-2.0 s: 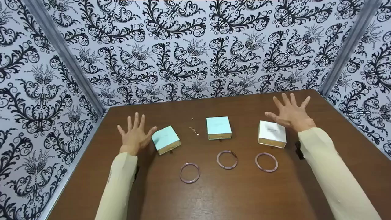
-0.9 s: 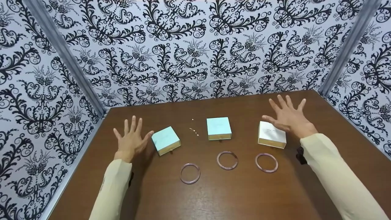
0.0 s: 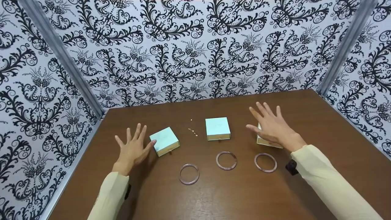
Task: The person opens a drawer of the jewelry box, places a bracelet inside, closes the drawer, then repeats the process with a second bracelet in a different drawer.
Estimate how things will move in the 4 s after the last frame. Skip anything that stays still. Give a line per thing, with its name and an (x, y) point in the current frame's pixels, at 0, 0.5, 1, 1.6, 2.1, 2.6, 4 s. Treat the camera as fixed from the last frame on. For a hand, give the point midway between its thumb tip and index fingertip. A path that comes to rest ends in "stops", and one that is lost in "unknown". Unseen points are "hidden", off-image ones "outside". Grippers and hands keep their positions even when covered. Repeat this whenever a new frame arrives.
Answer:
left hand: (151, 134) (153, 138) (155, 140) (153, 141) (152, 138) (155, 137) (158, 140)
right hand: (250, 118) (241, 125) (229, 138) (208, 146) (198, 145) (190, 147) (173, 152)

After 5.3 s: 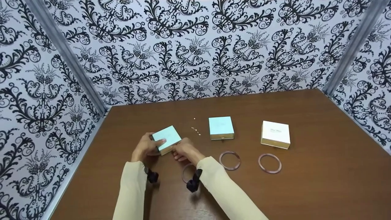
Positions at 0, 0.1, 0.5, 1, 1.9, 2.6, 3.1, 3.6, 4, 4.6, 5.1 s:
right hand: (172, 152) (172, 151) (173, 152) (174, 153) (173, 154) (176, 157) (178, 159) (179, 161) (180, 162) (182, 164) (181, 166)

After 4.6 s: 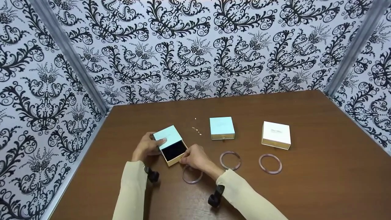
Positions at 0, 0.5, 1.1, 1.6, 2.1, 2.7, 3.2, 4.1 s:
right hand: (182, 164) (182, 165) (182, 166) (183, 167) (189, 163) (193, 166) (195, 167) (197, 168)

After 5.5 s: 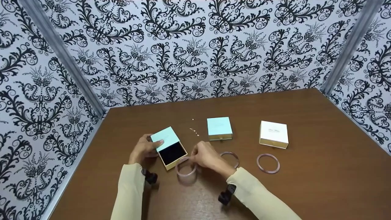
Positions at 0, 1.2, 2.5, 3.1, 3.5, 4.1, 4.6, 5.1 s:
purple bangle bracelet: (186, 167) (175, 157) (172, 154) stops
right hand: (193, 162) (184, 153) (181, 149) (180, 149) (180, 149) (179, 149) (176, 152) (176, 160)

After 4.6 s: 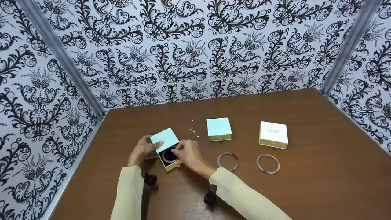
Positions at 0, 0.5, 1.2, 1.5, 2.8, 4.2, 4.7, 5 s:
right hand: (175, 153) (176, 161) (180, 168) (179, 169) (178, 170) (175, 166) (174, 163) (174, 162)

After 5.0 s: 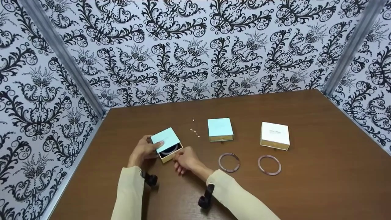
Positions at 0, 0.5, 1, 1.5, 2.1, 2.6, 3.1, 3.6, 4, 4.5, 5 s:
left hand: (159, 141) (159, 141) (160, 141) (160, 142) (159, 141) (159, 141) (160, 141) (159, 141) (162, 141) (171, 132) (186, 123)
right hand: (174, 162) (174, 160) (173, 158) (172, 156) (171, 155) (171, 155) (171, 155) (173, 157) (182, 150) (205, 144) (221, 143)

